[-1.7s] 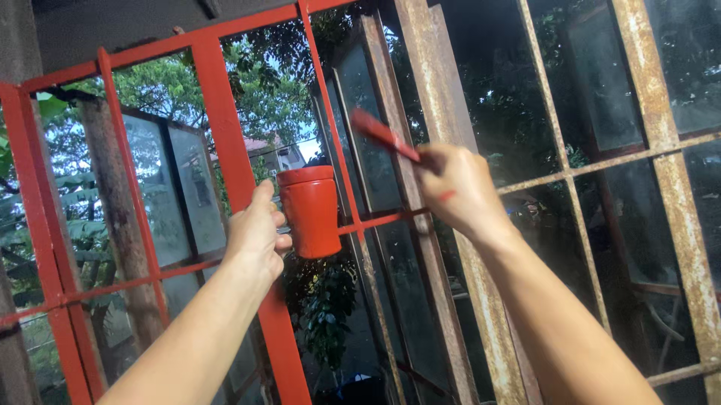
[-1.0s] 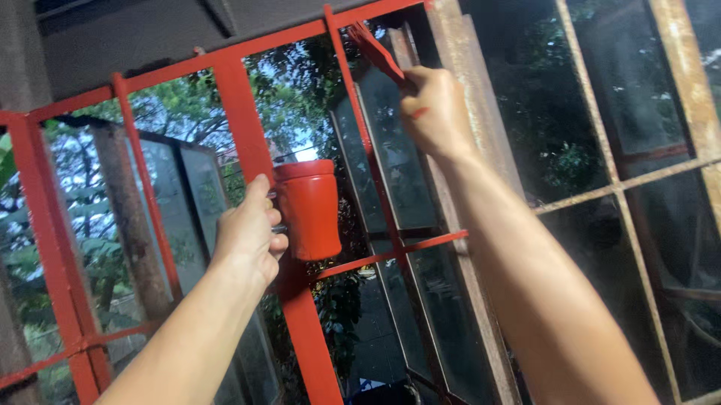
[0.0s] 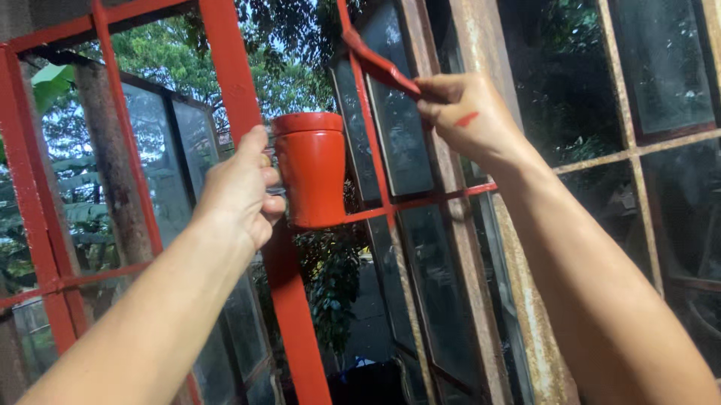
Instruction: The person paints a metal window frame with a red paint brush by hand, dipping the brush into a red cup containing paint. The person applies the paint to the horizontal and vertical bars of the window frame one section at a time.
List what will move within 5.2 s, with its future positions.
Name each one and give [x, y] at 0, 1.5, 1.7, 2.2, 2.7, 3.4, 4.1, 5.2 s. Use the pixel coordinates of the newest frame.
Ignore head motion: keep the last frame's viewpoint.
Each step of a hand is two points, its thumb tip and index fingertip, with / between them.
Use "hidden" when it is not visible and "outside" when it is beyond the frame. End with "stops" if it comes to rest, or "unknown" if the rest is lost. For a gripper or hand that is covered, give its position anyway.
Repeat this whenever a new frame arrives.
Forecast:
red paint cup: [310, 170] [332, 238] [340, 290] [336, 385] outside outside outside outside
red paint brush: [383, 70] [419, 122] [416, 179] [391, 211] [420, 288] [326, 202] [347, 277] outside
left hand: [260, 126]/[268, 151] [277, 198]/[287, 220] [279, 253]/[288, 275] [286, 339]/[298, 355] outside outside outside outside
right hand: [419, 104]/[411, 84] [482, 156]/[456, 126] [460, 202]/[444, 192] [433, 237]/[416, 209] [447, 356]/[450, 323] [355, 245]/[347, 220] [377, 317]/[381, 303] outside

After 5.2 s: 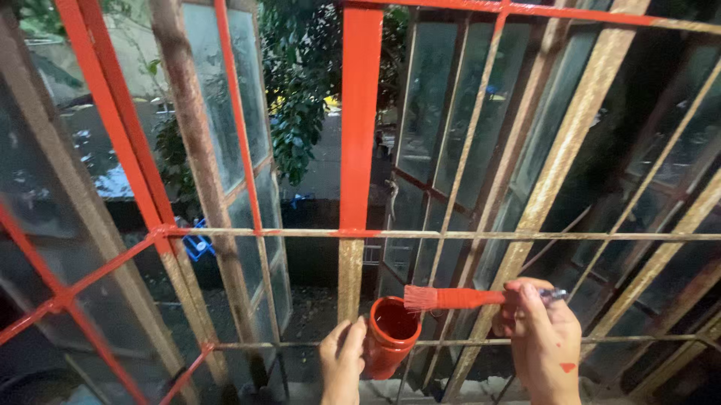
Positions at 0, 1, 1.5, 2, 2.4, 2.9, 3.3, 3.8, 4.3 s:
red paint cup: [390, 336] [335, 353] [322, 359] [321, 366] [338, 360] [369, 366] [395, 377] [398, 366] [409, 351]
red paint brush: [464, 298] [394, 257] [332, 273] [409, 293] [359, 335] [420, 347] [428, 353] [467, 337] [469, 342]
left hand: [361, 322]/[364, 332] [305, 340]/[304, 357] [293, 348]/[291, 363] [294, 352]/[297, 361] [310, 346]/[316, 356] [345, 349]/[345, 369] [369, 358]/[370, 376] [374, 346]/[372, 367] [386, 328]/[384, 347]
right hand: [530, 290]/[516, 287] [418, 303]/[409, 279] [353, 322]/[341, 298] [452, 315]/[450, 304] [373, 325]/[375, 321] [462, 336]/[454, 335] [451, 338]/[445, 336] [517, 326]/[504, 319] [523, 332]/[515, 344]

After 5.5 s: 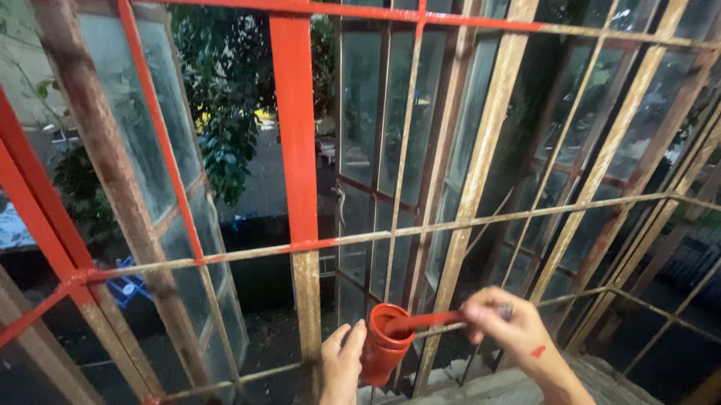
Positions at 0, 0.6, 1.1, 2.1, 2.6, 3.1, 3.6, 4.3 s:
red paint cup: [385, 343] [378, 307] [370, 264] [375, 156] [374, 220] [373, 284] [371, 300] [371, 307]
red paint brush: [430, 320] [447, 294] [442, 247] [443, 73] [432, 110] [437, 78] [429, 103] [424, 152]
left hand: [362, 324]/[363, 340] [353, 289]/[356, 311] [341, 244]/[348, 243] [345, 130]/[340, 148] [340, 197]/[352, 201] [342, 263]/[350, 267] [341, 281]/[348, 284] [345, 292]/[352, 294]
right hand: [473, 307]/[466, 308] [485, 306]/[472, 286] [485, 265]/[473, 246] [482, 84]/[477, 73] [473, 116]/[466, 106] [480, 100]/[471, 85] [465, 115]/[460, 109] [460, 173]/[452, 160]

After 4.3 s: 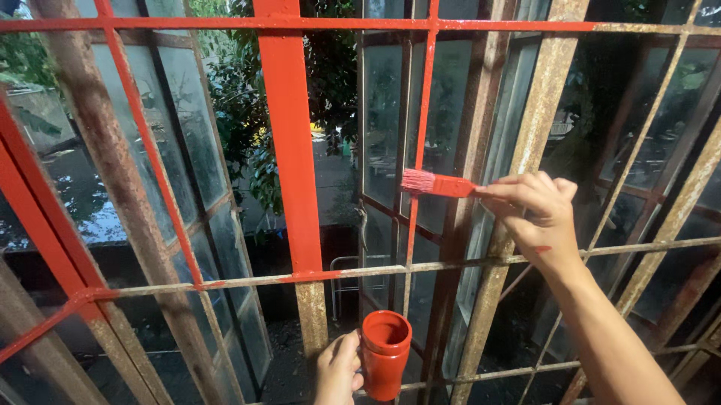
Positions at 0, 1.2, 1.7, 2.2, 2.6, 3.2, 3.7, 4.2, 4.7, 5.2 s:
red paint cup: [384, 353] [391, 355] [325, 369] [288, 386] [295, 391] [286, 386] [298, 379] [277, 376] [231, 382] [183, 380]
red paint brush: [448, 186] [445, 279] [376, 293] [356, 297] [400, 297] [352, 295] [371, 281] [314, 290] [203, 313] [186, 298]
left hand: [356, 332]/[364, 334] [362, 333]/[371, 338] [295, 350]/[303, 356] [259, 367]/[270, 368] [267, 369]/[278, 369] [252, 369]/[269, 364] [268, 358]/[279, 362] [248, 356]/[258, 362] [197, 369]/[212, 368] [143, 371]/[163, 370]
right hand: [493, 213]/[483, 198] [482, 299]/[474, 281] [379, 337]/[389, 320] [349, 339]/[364, 325] [389, 335]/[405, 322] [369, 344]/[369, 322] [399, 322]/[393, 292] [337, 329]/[335, 313] [237, 335]/[232, 322] [214, 323]/[218, 307]

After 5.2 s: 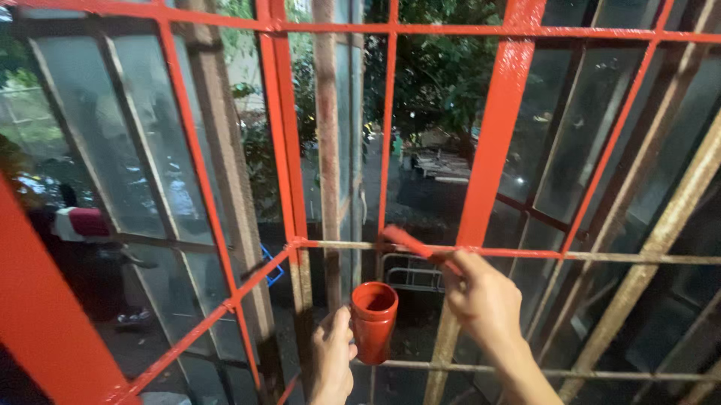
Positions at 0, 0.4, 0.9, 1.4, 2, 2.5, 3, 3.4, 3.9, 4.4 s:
red paint cup: [374, 322] [353, 297] [351, 305] [357, 318] [364, 326] [366, 336] [338, 354] [315, 361] [337, 342] [330, 346]
red paint brush: [417, 246] [404, 103] [396, 117] [406, 137] [421, 189] [414, 245] [374, 257] [327, 260] [385, 262] [357, 250]
left hand: [344, 309]/[355, 312] [322, 282]/[330, 286] [319, 290]/[326, 298] [328, 304]/[335, 311] [334, 310]/[340, 316] [336, 323]/[342, 327] [305, 348]/[312, 357] [280, 356]/[288, 354] [303, 332]/[306, 347] [298, 338]/[307, 341]
right hand: [444, 268]/[444, 256] [416, 147]/[410, 124] [411, 159]/[410, 135] [425, 172]/[417, 158] [444, 225]/[433, 213] [435, 268]/[421, 260] [398, 294]/[393, 274] [355, 318]/[342, 273] [406, 302]/[400, 278] [383, 277]/[372, 254]

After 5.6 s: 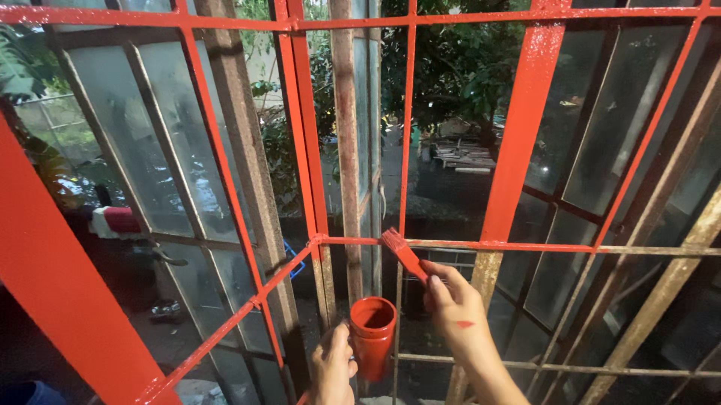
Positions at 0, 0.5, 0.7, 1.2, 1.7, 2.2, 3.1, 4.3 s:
red paint cup: [373, 337] [352, 332] [349, 331] [350, 333] [359, 341] [350, 342] [353, 349] [350, 350]
red paint brush: [407, 256] [392, 228] [391, 174] [407, 74] [385, 120] [328, 98] [301, 111] [335, 72]
left hand: [344, 324]/[351, 329] [323, 324]/[333, 323] [320, 322]/[328, 332] [318, 325]/[328, 324] [327, 330]/[342, 330] [319, 331]/[329, 335] [319, 339]/[329, 341] [319, 344]/[330, 347]
right hand: [432, 277]/[421, 265] [393, 248]/[385, 248] [388, 198]/[383, 201] [396, 105]/[405, 92] [384, 164]/[371, 159] [336, 139]/[321, 140] [328, 159]/[315, 154] [346, 108]/[345, 96]

